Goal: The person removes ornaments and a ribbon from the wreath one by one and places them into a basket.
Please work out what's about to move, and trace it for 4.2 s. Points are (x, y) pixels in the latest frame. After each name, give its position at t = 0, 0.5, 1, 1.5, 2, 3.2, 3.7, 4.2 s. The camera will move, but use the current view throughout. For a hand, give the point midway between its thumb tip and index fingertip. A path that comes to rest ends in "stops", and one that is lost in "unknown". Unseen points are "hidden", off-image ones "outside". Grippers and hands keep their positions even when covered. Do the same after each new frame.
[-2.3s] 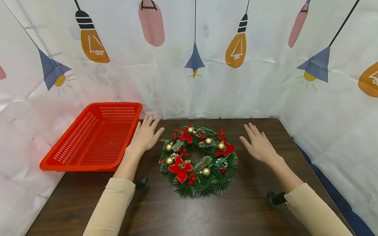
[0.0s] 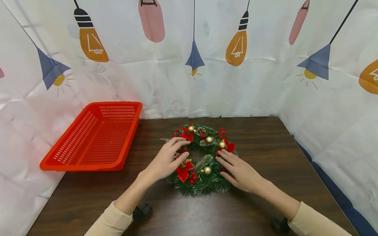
left hand: (184, 150) (193, 158) (199, 166) (203, 170) (204, 171) (204, 175) (204, 175) (203, 170)

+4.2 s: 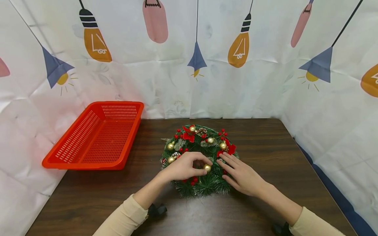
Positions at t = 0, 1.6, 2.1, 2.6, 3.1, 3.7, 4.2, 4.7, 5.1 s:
small gold ball ornament: (207, 168) (200, 170) (193, 171) (183, 164) (172, 156) (157, 146) (144, 140) (134, 136) (128, 134)
left hand: (204, 171) (196, 172) (189, 174) (177, 166) (166, 158) (151, 149) (137, 141) (127, 136) (121, 134)

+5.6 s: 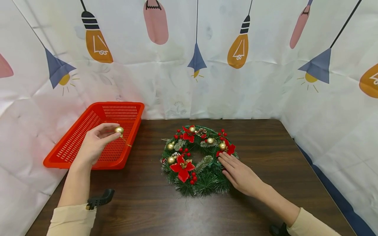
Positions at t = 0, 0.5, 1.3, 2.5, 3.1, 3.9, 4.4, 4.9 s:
small gold ball ornament: (119, 131) (113, 131) (120, 150) stops
left hand: (111, 130) (105, 130) (110, 130) (163, 155) (167, 161) (167, 160) (169, 158) (170, 157)

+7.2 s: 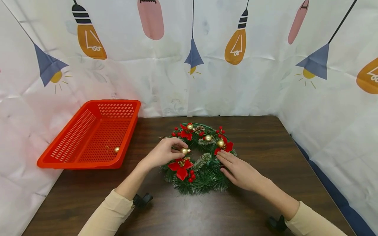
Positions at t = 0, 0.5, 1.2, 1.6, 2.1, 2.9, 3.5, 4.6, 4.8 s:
small gold ball ornament: (184, 151) (187, 151) (184, 149) (186, 148) (189, 145) (188, 143) (190, 144) (191, 146) (191, 147)
left hand: (180, 153) (184, 153) (181, 150) (182, 149) (185, 147) (185, 144) (187, 144) (188, 147) (188, 148)

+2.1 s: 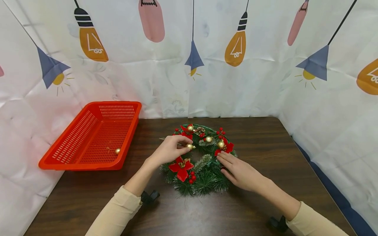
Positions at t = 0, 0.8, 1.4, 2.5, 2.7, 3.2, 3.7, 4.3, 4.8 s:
small gold ball ornament: (189, 146) (188, 144) (190, 145) (191, 147) (192, 148) (188, 143) (175, 136) (173, 140) (180, 143)
left hand: (185, 148) (185, 145) (187, 145) (188, 148) (189, 149) (185, 144) (172, 136) (169, 141) (177, 144)

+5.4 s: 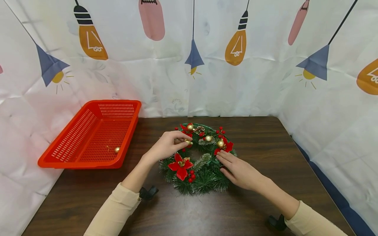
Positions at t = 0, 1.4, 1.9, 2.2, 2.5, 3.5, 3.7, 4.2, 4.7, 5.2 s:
small gold ball ornament: (187, 142) (190, 135) (184, 133) (181, 132) (177, 131) (165, 130) (161, 129) (150, 128) (138, 130) (125, 132)
left hand: (184, 144) (186, 136) (180, 133) (177, 132) (174, 131) (160, 131) (156, 129) (144, 128) (131, 130) (118, 132)

